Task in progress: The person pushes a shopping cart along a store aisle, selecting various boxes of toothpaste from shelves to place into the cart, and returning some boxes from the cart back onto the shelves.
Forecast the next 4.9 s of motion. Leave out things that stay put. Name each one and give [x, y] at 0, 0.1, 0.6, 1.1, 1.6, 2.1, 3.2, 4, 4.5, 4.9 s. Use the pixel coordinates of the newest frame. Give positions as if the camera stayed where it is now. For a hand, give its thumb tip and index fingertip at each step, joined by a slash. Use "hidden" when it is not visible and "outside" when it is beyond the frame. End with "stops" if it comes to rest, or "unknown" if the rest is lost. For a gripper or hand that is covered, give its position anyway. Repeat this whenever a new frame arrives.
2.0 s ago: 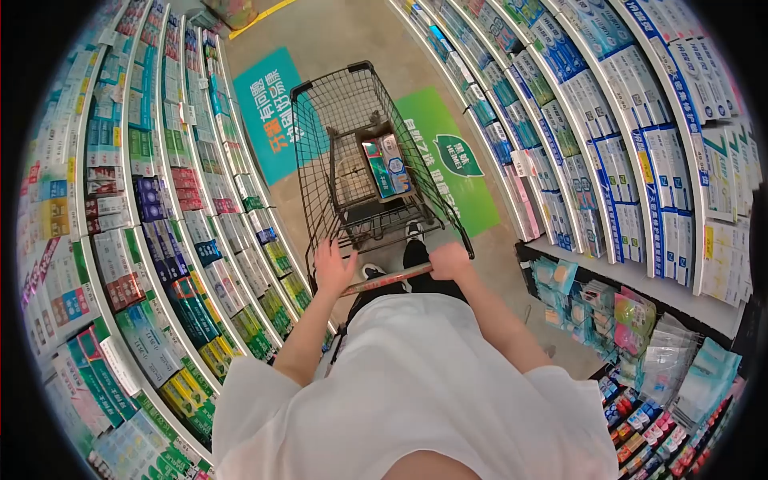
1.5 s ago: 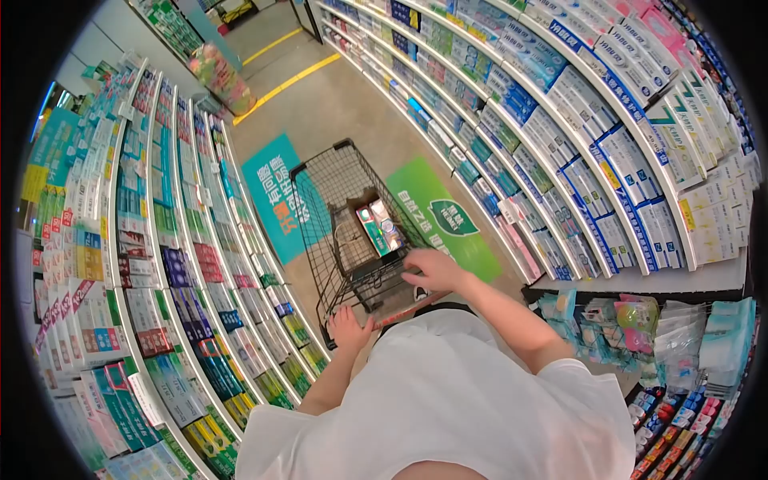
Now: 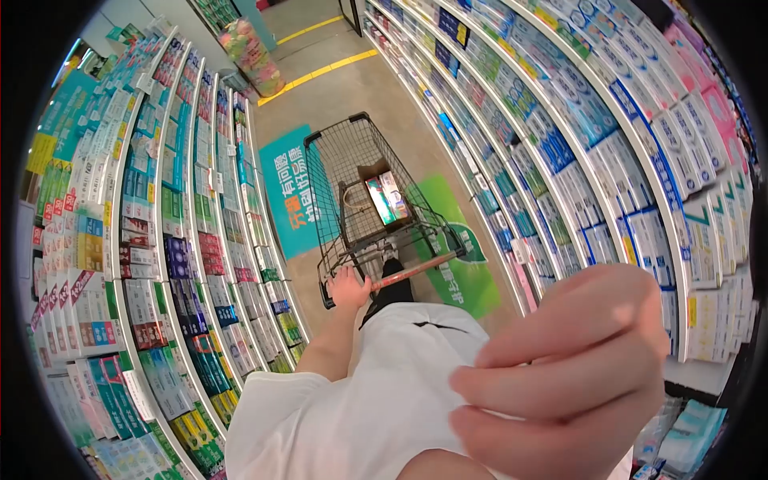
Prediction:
black wire shopping cart: [366, 198] [364, 188] [354, 134] [344, 103] [343, 86] [343, 64] [324, 32] [325, 18] stops
left hand: [367, 278]/[349, 266] [365, 267]/[347, 255] [355, 208]/[338, 199] [346, 167]/[331, 162] [346, 141]/[331, 137] [342, 111]/[328, 109] [317, 63]/[309, 62] [318, 43]/[311, 44] stops
right hand: [473, 472]/[431, 445] outside/[401, 478] [367, 83]/[358, 62] [414, 157]/[411, 144] [409, 132]/[409, 132] [395, 101]/[396, 101] [351, 22]/[358, 25] outside outside outside

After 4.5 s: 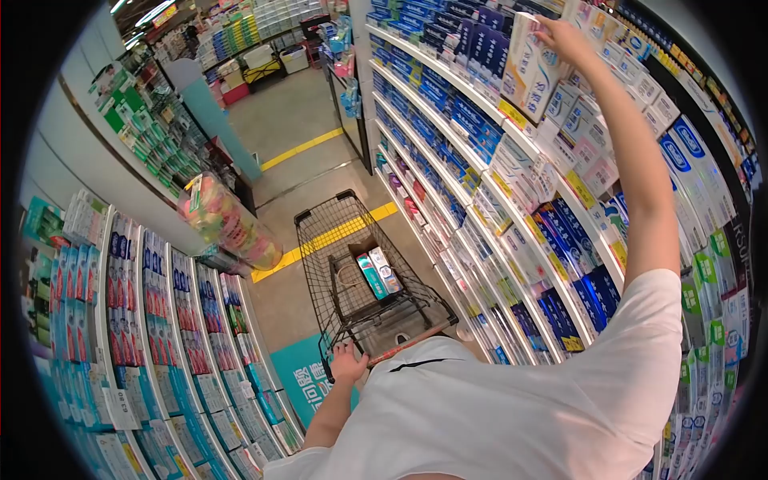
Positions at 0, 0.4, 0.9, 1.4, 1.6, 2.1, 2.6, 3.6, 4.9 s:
black wire shopping cart: [358, 271] [357, 275] [347, 286] [334, 278] [333, 276] [335, 277] [341, 281] [328, 315] [325, 359]
white and gold Sensodyne toothpaste pack: [532, 66] [510, 26] [345, 237] [340, 284] [354, 293] [366, 288] [364, 295] [357, 301] [357, 301]
left hand: [366, 355]/[350, 340] [367, 357]/[351, 342] [364, 358]/[347, 344] [363, 357]/[346, 345] [363, 356]/[346, 343] [362, 353]/[346, 341] [365, 355]/[348, 342] [348, 377]/[334, 376] [344, 412]/[337, 410]
right hand: [537, 32]/[537, 17] outside [320, 224]/[309, 205] [327, 285]/[333, 273] [339, 293]/[346, 280] [353, 283]/[353, 268] [358, 304]/[356, 293] [403, 364]/[409, 355] [394, 393]/[399, 385]

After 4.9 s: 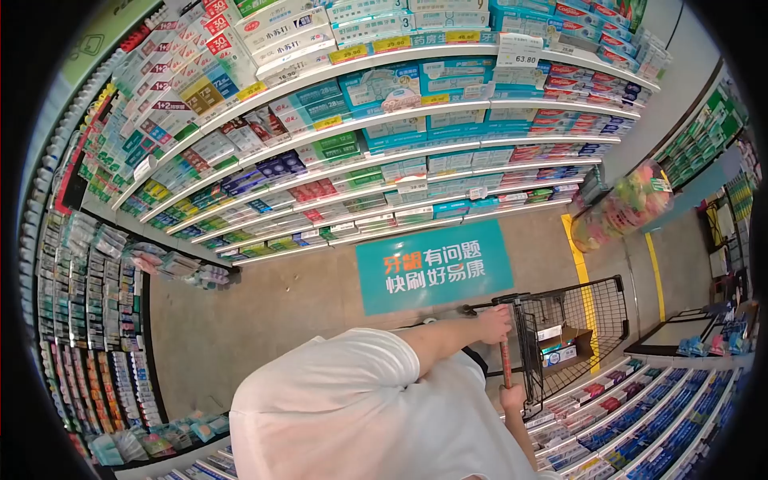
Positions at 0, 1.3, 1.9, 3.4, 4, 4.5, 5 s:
black wire shopping cart: [562, 336] [499, 347] [486, 332] [417, 374] [372, 396] [346, 413] [328, 415]
left hand: [504, 341]/[504, 331] [431, 348]/[432, 338] [402, 329]/[404, 318] [353, 330]/[349, 317] [313, 347]/[313, 335] [302, 355]/[303, 342] [290, 359]/[291, 346]
right hand: [501, 387]/[505, 392] [444, 393]/[452, 395] [412, 383]/[419, 385] [340, 389]/[354, 390] [314, 426]/[318, 427] [288, 434]/[292, 437] [270, 427]/[277, 431]

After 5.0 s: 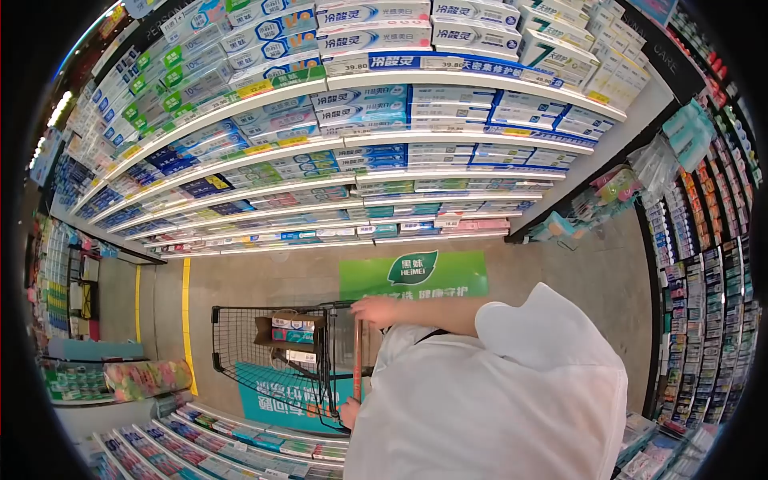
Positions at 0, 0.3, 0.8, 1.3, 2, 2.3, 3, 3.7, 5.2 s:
black wire shopping cart: [288, 348] [302, 352] [336, 352] [365, 351] [375, 350] [371, 367] [347, 377] [345, 367] [347, 367]
white toothpaste pack with a green 7: [558, 60] [558, 60] [551, 58] [554, 59] [500, 141] [376, 332] [361, 380] [361, 366] [346, 376]
left hand: [347, 397]/[352, 406] [362, 399]/[366, 406] [399, 398]/[400, 406] [429, 400]/[428, 407] [443, 400]/[442, 407] [440, 403]/[439, 411] [431, 408]/[436, 415] [429, 404]/[432, 412] [424, 405]/[422, 411]
right hand: [369, 323]/[359, 319] [445, 215]/[443, 206] [557, 53]/[566, 35] [562, 58]/[563, 40] [526, 122]/[509, 113] [369, 327]/[375, 312] [352, 380]/[346, 373] [365, 361]/[362, 358] [454, 343]/[451, 338]

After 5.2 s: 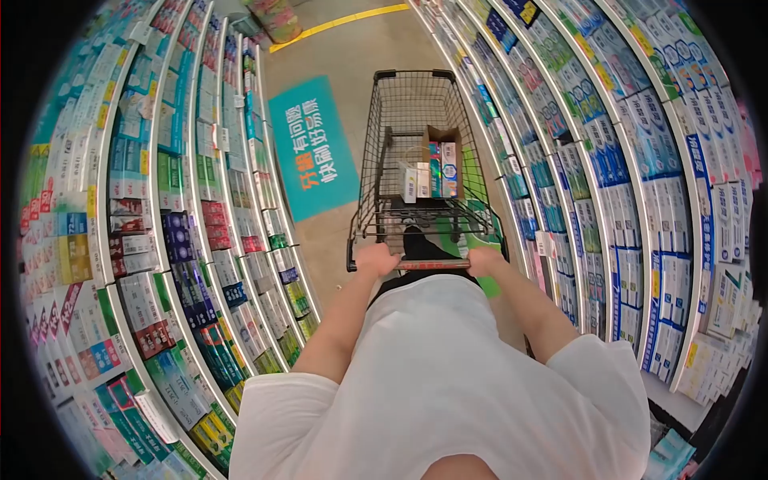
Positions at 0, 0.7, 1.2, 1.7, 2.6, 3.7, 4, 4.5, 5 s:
black wire shopping cart: [420, 162] [407, 143] [401, 119] [379, 93] [329, 64] [287, 30] [280, 22] [275, 8] [272, 1]
left hand: [398, 257]/[383, 258] [400, 241]/[387, 247] [397, 215]/[382, 224] [380, 184]/[368, 197] [332, 136]/[324, 149] [278, 76]/[273, 87] [269, 66]/[264, 75] [186, 2]/[183, 4] [132, 21]/[119, 28]
right hand: [474, 270]/[475, 266] [476, 245]/[480, 241] [474, 214]/[475, 211] [456, 176]/[459, 175] [406, 121]/[410, 120] [340, 63]/[348, 63] [326, 49]/[333, 49] [310, 27]/[316, 29] [302, 18]/[308, 19]

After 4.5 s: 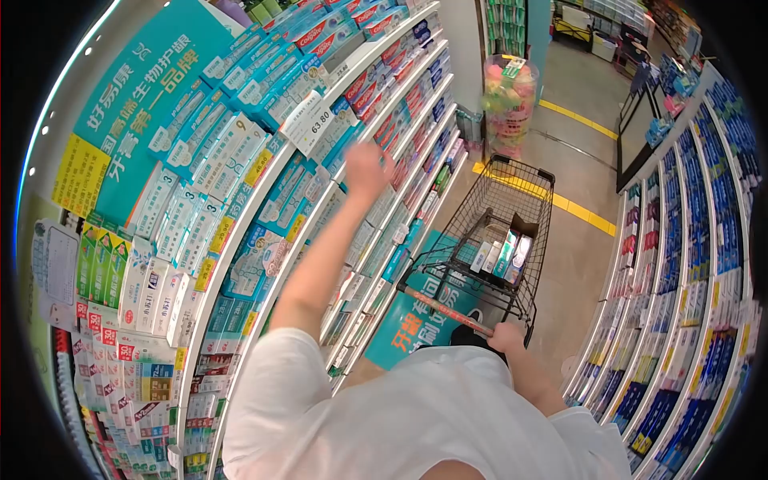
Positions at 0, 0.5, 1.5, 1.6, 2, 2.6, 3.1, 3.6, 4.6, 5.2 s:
black wire shopping cart: [494, 242] [501, 216] [504, 204] [510, 202] [512, 201] [513, 201] [514, 205] [511, 207] [524, 214] [535, 213]
turquoise toothpaste pack: [270, 96] [279, 83] [463, 144] [478, 171] [479, 185] [490, 204] [505, 174] [512, 193] [503, 207] hidden
left hand: [387, 157]/[379, 157] [297, 93]/[271, 86] [456, 155]/[437, 148] [471, 180]/[455, 173] [478, 192]/[471, 184] [488, 209]/[482, 202] [497, 184]/[492, 175] [499, 191]/[500, 185] [495, 214]/[491, 207] [498, 218]/[498, 216]
right hand: [491, 341]/[497, 338] [501, 309]/[507, 307] [505, 300]/[509, 300] [505, 299]/[509, 300] [503, 298]/[508, 300] [505, 297]/[509, 298] [503, 300]/[506, 301] [503, 298]/[509, 297] [509, 304]/[516, 307] [531, 305]/[536, 305]

